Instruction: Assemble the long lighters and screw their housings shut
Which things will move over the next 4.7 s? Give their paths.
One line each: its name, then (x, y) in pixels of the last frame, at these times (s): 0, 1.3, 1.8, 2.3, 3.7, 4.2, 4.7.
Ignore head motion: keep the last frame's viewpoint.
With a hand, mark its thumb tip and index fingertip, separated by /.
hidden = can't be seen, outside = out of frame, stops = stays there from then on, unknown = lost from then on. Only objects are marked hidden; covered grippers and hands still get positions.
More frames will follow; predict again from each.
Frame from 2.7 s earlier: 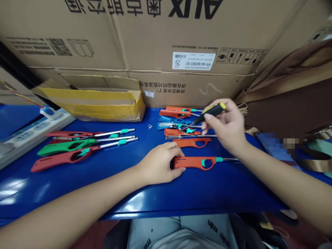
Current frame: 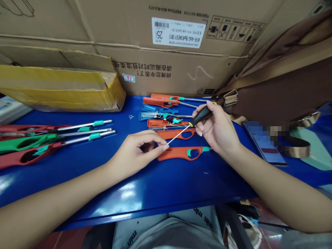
black and yellow screwdriver: (196, 120) (211, 124) (200, 139) (193, 140) (192, 140) (190, 145) (185, 151)
orange long lighter: (186, 153) (185, 153) (186, 155) (185, 156) (184, 156) (183, 159) (179, 162)
left hand: (168, 147)/(167, 148) (167, 162)/(171, 148) (179, 171)/(177, 155) (179, 171)/(177, 156) (178, 170)/(177, 158) (175, 173)/(178, 162) (175, 171)/(177, 167)
right hand: (207, 95)/(200, 111) (225, 108)/(208, 114) (201, 136)/(191, 128) (192, 138)/(184, 131) (192, 143)/(186, 118) (180, 154)/(181, 127) (177, 163)/(174, 140)

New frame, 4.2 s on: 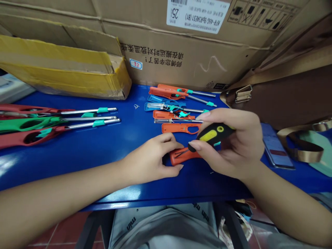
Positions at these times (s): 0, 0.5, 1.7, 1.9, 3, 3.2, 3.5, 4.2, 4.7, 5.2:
black and yellow screwdriver: (207, 137) (203, 143) (200, 148) (197, 138) (201, 133) (205, 142) (208, 142) (206, 136) (199, 139) (198, 139)
right hand: (192, 147)/(203, 116) (189, 156)/(195, 129) (198, 156)/(186, 136) (203, 147)/(189, 118) (207, 141)/(205, 102) (202, 148)/(192, 121) (197, 152)/(189, 126) (201, 140)/(200, 115) (205, 150)/(188, 126) (208, 146)/(185, 126)

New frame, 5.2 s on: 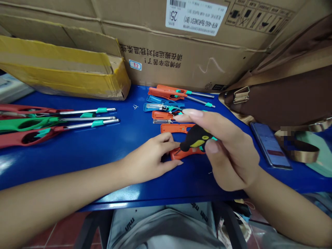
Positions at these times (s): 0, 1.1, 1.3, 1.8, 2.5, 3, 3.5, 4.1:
black and yellow screwdriver: (195, 138) (195, 135) (194, 135) (200, 134) (195, 136) (194, 133) (194, 134) (199, 141)
orange long lighter: (190, 151) (189, 151) (189, 151) (188, 152) (189, 151) (188, 151) (189, 151) (180, 153)
right hand: (205, 146)/(182, 125) (199, 141)/(186, 114) (199, 143)/(187, 118) (192, 143)/(194, 123) (203, 142)/(189, 121) (193, 143)/(190, 120) (200, 144)/(191, 113) (190, 148)/(187, 131)

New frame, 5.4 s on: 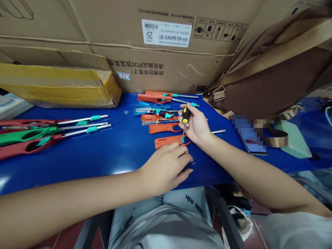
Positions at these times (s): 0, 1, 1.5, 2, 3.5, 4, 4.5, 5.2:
black and yellow screwdriver: (185, 119) (185, 118) (183, 111) (181, 98) (182, 99) (184, 102) (186, 103) (192, 97)
orange long lighter: (175, 141) (175, 141) (175, 141) (177, 145) (157, 94) hidden hidden (163, 92)
small silver screw: (193, 163) (126, 114) hidden hidden hidden hidden hidden hidden
left hand: (191, 169)/(191, 163) (125, 113)/(125, 116) (134, 114)/(133, 116) (157, 154)/(164, 147) (148, 98)/(147, 92) unknown
right hand: (186, 103)/(183, 106) (183, 103)/(182, 107) (182, 100)/(185, 104) (186, 98)/(196, 98) (179, 102)/(175, 100) (182, 105)/(178, 103) (183, 105)/(178, 103) (193, 99)/(188, 96)

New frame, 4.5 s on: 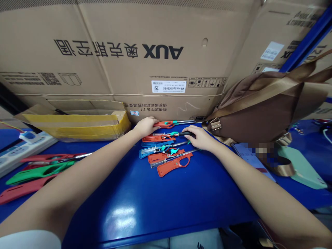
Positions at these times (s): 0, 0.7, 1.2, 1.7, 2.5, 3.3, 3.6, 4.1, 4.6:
black and yellow screwdriver: (188, 133) (193, 128) (194, 128) (194, 125) (205, 146) (201, 156) (192, 148) (187, 148) (185, 146)
orange lighter housing half with slot: (158, 138) (158, 138) (161, 138) (162, 132) (167, 165) (164, 179) (164, 179) (164, 179) (166, 174)
orange lighter housing half: hidden hidden hidden hidden (175, 178) (175, 194) stops
orange lighter housing half: (174, 165) (174, 165) (174, 165) (174, 165) hidden (179, 160) (176, 157) (170, 147) (165, 145)
metal lighter tube with wires and clear gas tank: (179, 133) (179, 133) (184, 133) (185, 132) (185, 153) (191, 173) stops
right hand: (186, 135)/(181, 134) (194, 130)/(189, 127) (194, 130)/(190, 127) (194, 129)/(191, 125) (199, 154)/(202, 153) (197, 163)/(200, 163) (189, 153)/(193, 154) (183, 152)/(187, 151) (179, 149)/(183, 149)

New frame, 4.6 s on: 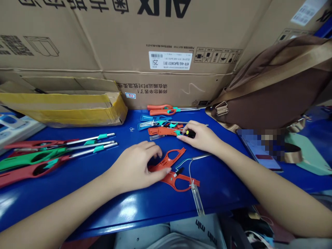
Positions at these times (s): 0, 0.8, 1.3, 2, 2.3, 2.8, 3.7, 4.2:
black and yellow screwdriver: (188, 132) (192, 138) (193, 139) (193, 141) (193, 141) (193, 141) (193, 141) hidden
orange lighter housing half with slot: (167, 161) (168, 150) (165, 151) stops
orange lighter housing half: (175, 181) (174, 183) (173, 184) (169, 177) (169, 177) (167, 179) stops
orange lighter housing half: (165, 131) (171, 139) stops
metal lighter tube with wires and clear gas tank: (193, 160) (193, 160) (194, 159) (188, 141) (186, 133) (175, 147) (173, 166) (177, 158)
left hand: (167, 166)/(159, 160) (164, 168)/(160, 158) (165, 192)/(159, 183) (163, 189)/(154, 179) (169, 184)/(161, 170) (172, 164)/(174, 154) (169, 171)/(158, 178) (156, 167)/(154, 164)
right hand: (180, 135)/(184, 136) (188, 144)/(189, 143) (200, 162)/(192, 161) (195, 141)/(197, 140) (193, 137)/(196, 137) (180, 149)/(186, 148) (178, 168)/(187, 175) (191, 162)/(188, 165)

